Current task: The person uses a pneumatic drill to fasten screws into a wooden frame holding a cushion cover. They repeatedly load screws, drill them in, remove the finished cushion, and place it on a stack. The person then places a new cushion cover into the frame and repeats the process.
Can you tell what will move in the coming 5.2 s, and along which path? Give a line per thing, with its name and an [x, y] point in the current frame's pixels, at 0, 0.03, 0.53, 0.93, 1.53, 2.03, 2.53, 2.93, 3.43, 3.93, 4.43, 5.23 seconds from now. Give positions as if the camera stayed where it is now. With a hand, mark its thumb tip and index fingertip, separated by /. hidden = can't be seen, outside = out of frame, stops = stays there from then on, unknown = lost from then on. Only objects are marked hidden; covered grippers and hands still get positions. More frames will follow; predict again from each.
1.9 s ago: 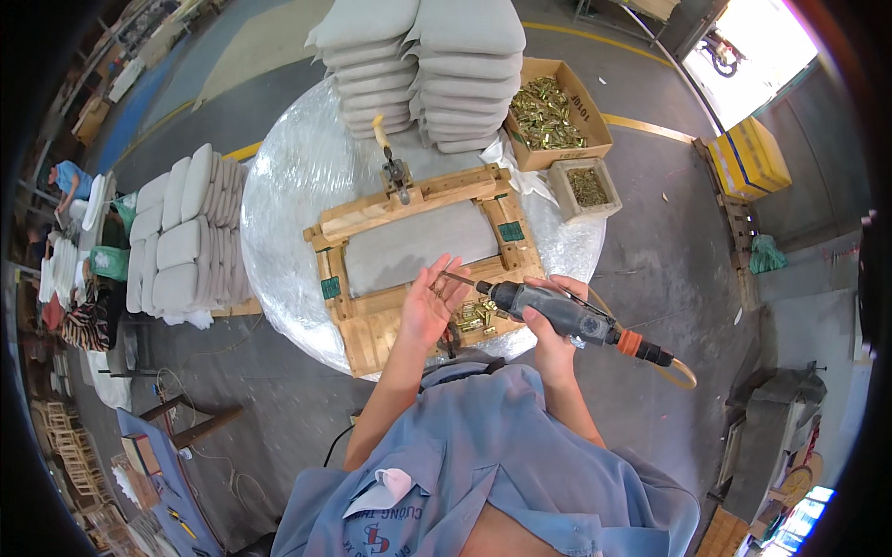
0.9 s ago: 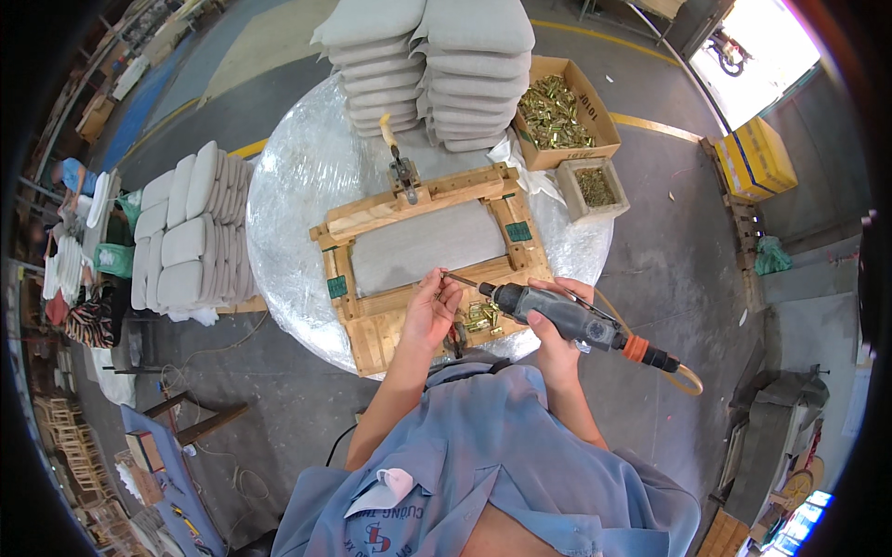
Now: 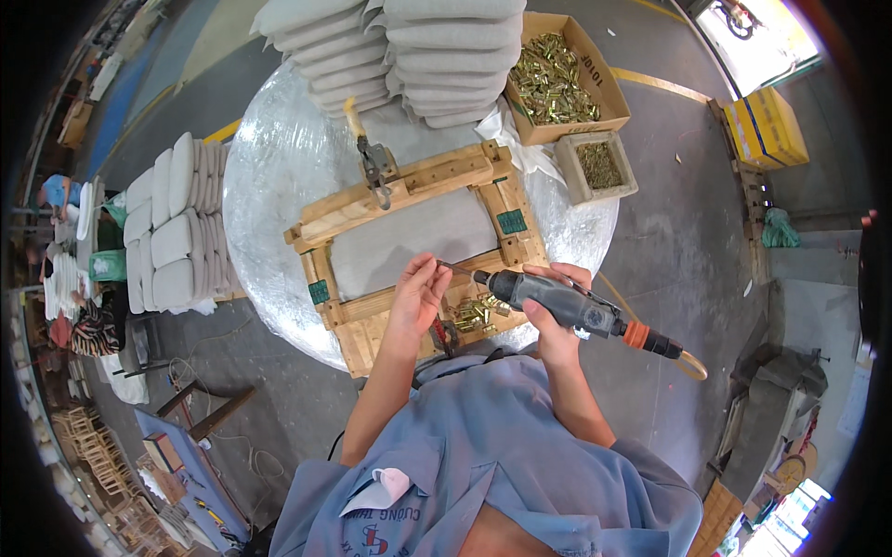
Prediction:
pneumatic drill: [569, 304] [568, 303] [567, 262] [560, 214] [561, 204] [561, 201] [556, 204] [547, 203] [531, 142] [489, 202] [513, 161] [512, 328]
left hand: [428, 261]/[429, 254] [428, 259]/[429, 252] [427, 253]/[436, 255] [390, 247]/[402, 257] [398, 251]/[405, 257] [399, 251]/[406, 256] [400, 252]/[407, 256] [400, 252]/[407, 257] [400, 252]/[407, 258] [401, 253]/[408, 259] [400, 250]/[411, 257] [359, 274]/[413, 263]
right hand: [525, 301]/[557, 267] [524, 299]/[557, 264] [525, 253]/[558, 227] [521, 205]/[552, 182] [523, 200]/[551, 177] [525, 199]/[552, 176] [518, 202]/[546, 175] [510, 201]/[536, 173] [495, 163]/[504, 133] [470, 202]/[470, 172] [479, 182]/[484, 149] [466, 332]/[502, 288]

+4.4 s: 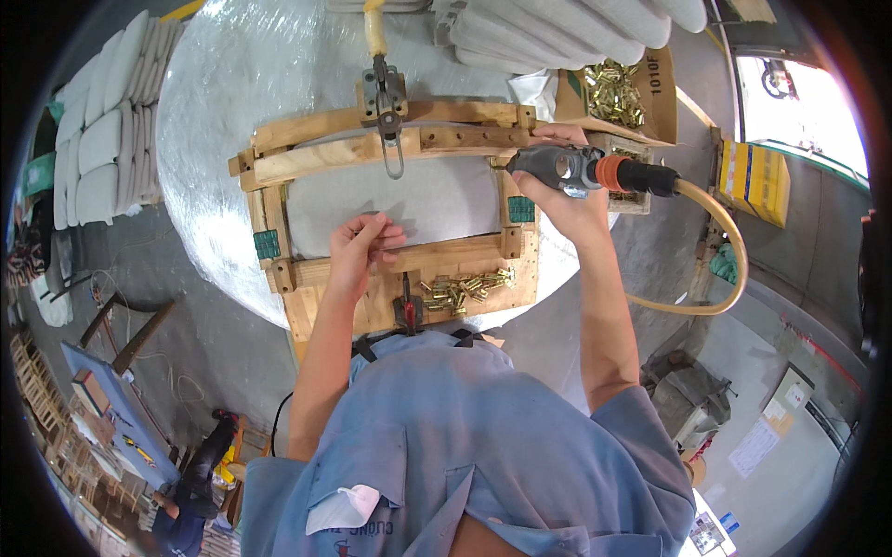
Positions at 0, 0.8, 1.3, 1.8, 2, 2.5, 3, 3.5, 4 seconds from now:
pneumatic drill: [571, 168] [524, 377] [447, 392] [379, 359] [364, 334] [302, 268] [293, 251] [286, 217] [281, 201]
left hand: [379, 213]/[388, 221] [327, 248]/[399, 243] [303, 264]/[320, 258] [271, 253]/[282, 253] [270, 217]/[288, 225] [305, 241]/[312, 200] [311, 242]/[312, 201] stops
right hand: [519, 174]/[539, 135] [474, 374]/[523, 328] [398, 380]/[456, 339] [338, 349]/[391, 303] [319, 317]/[378, 280] [269, 246]/[301, 210] [265, 236]/[290, 198] [256, 210]/[281, 169] [252, 203]/[271, 164]

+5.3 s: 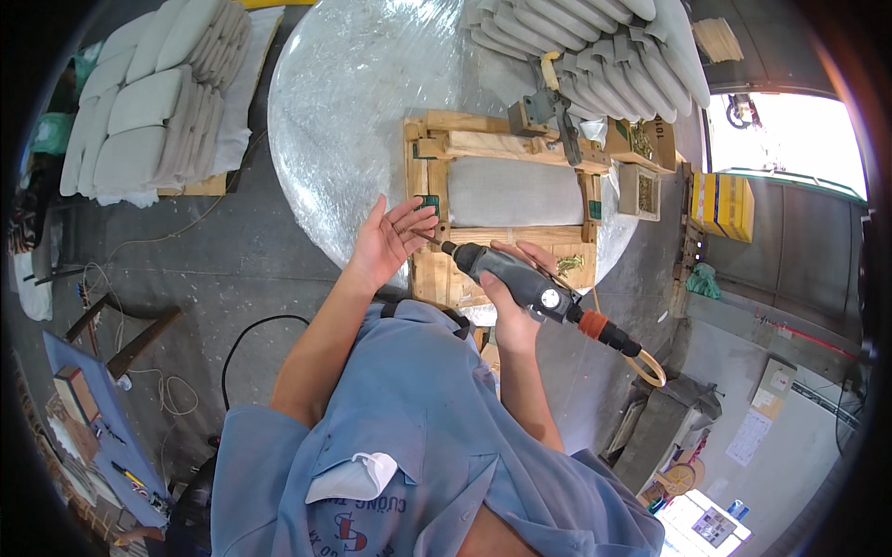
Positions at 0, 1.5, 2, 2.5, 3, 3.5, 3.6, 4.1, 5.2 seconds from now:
pneumatic drill: [531, 285] [536, 279] [541, 279] [559, 255] [553, 212] [532, 192] [527, 193] [521, 162] [570, 317]
left hand: [380, 195]/[421, 201] [398, 223]/[404, 231] [405, 229]/[410, 231] [414, 216]/[417, 223] [430, 206]/[419, 223] [433, 207]/[424, 225] [433, 208]/[425, 225] [434, 208]/[424, 225] [471, 302]/[455, 300]
right hand: [482, 276]/[522, 245] [488, 272]/[525, 241] [499, 271]/[531, 240] [532, 246]/[546, 227] [509, 203]/[546, 184] [491, 190]/[525, 169] [488, 191]/[523, 169] [476, 169]/[506, 142] [585, 315]/[574, 303]

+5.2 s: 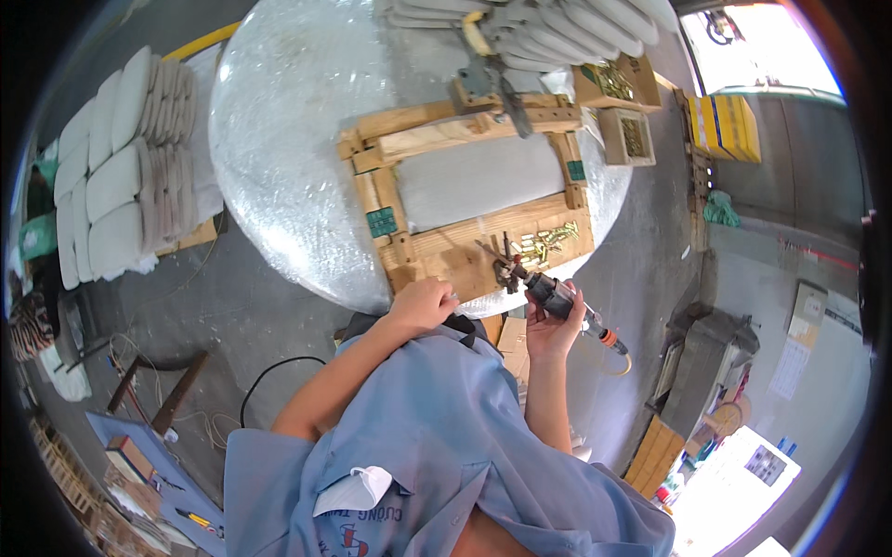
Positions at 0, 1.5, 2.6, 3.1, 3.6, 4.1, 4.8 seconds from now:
pneumatic drill: [560, 302] [586, 182] [604, 191] stops
wooden guide bar: [471, 130] [471, 130] [489, 162] [488, 158] [443, 205] [308, 187] [317, 193]
red-handled toggle clamp: [507, 270] [507, 270] [507, 270] [488, 251] [499, 274] [507, 287] [507, 287]
left hand: [456, 301]/[441, 302] [473, 221]/[460, 229] [412, 120]/[417, 120] [504, 175]/[494, 142] [441, 230]/[421, 191] [325, 221]/[293, 216] [340, 222]/[308, 214]
right hand: [581, 294]/[568, 281] [593, 184]/[567, 182] [544, 219]/[539, 213] [491, 264]/[486, 262] [503, 260]/[508, 239] [481, 258]/[489, 230] [475, 238]/[500, 221]

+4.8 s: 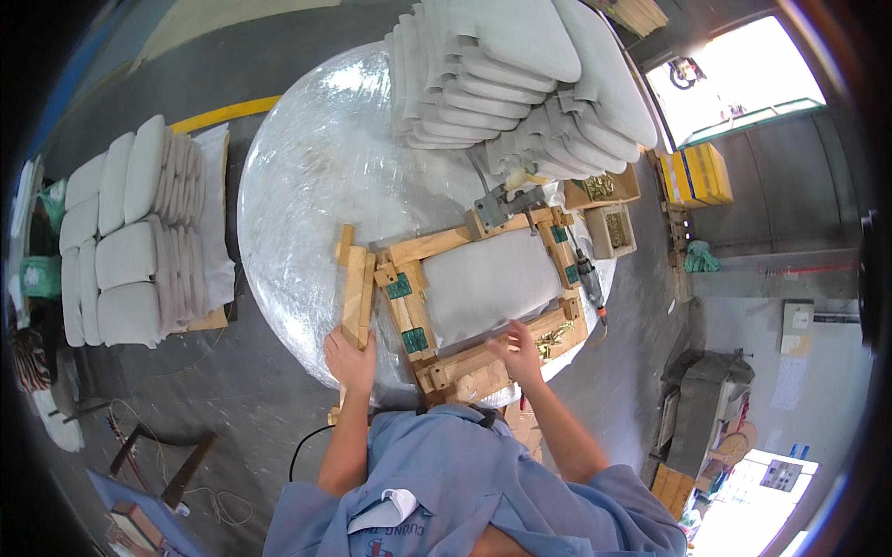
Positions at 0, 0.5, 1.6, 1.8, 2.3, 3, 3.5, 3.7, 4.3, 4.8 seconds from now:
grey cushion: [491, 285] [493, 288] [394, 342] [352, 317] [339, 110] [355, 136] [357, 130] [353, 129] [350, 142] [350, 142]
wooden guide bar: [355, 313] [353, 315] [379, 266] stops
left hand: [372, 334]/[341, 327] [371, 337]/[344, 324] [294, 376]/[297, 354] [248, 395]/[260, 372] [328, 187]/[328, 182] [360, 191]/[356, 195] [367, 196]/[336, 169] [380, 207]/[355, 175] [378, 318]/[364, 299] [449, 363]/[445, 334]
right hand: [490, 343]/[508, 324] [504, 299]/[500, 307] [580, 332]/[586, 323] [552, 338]/[556, 330] [545, 333]/[550, 328] [530, 334]/[535, 327] [525, 347]/[529, 341] [522, 347]/[527, 341] [518, 369]/[519, 363] [503, 423]/[500, 422]

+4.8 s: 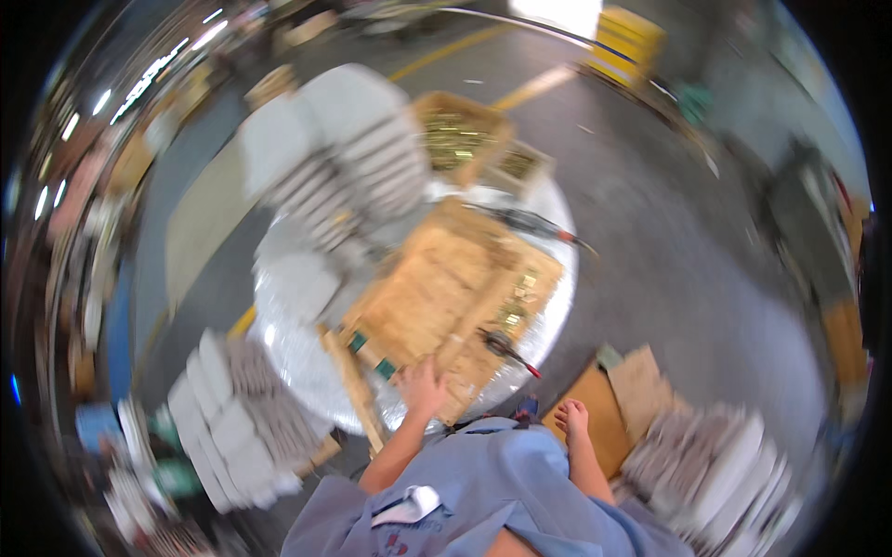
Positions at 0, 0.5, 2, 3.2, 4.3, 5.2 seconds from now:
grey cushion: hidden [632, 537] [626, 529] [654, 406] [471, 334] [425, 285]
left hand: [445, 377]/[428, 357] [445, 350]/[437, 320] [424, 336]/[415, 327] [490, 357]/[473, 332] [442, 338]/[443, 334] [410, 378]/[402, 372]
right hand: [565, 401]/[564, 402] [564, 483]/[561, 484] [617, 515]/[630, 508] [639, 452]/[639, 470] [545, 330]/[550, 318] [442, 313]/[452, 324]

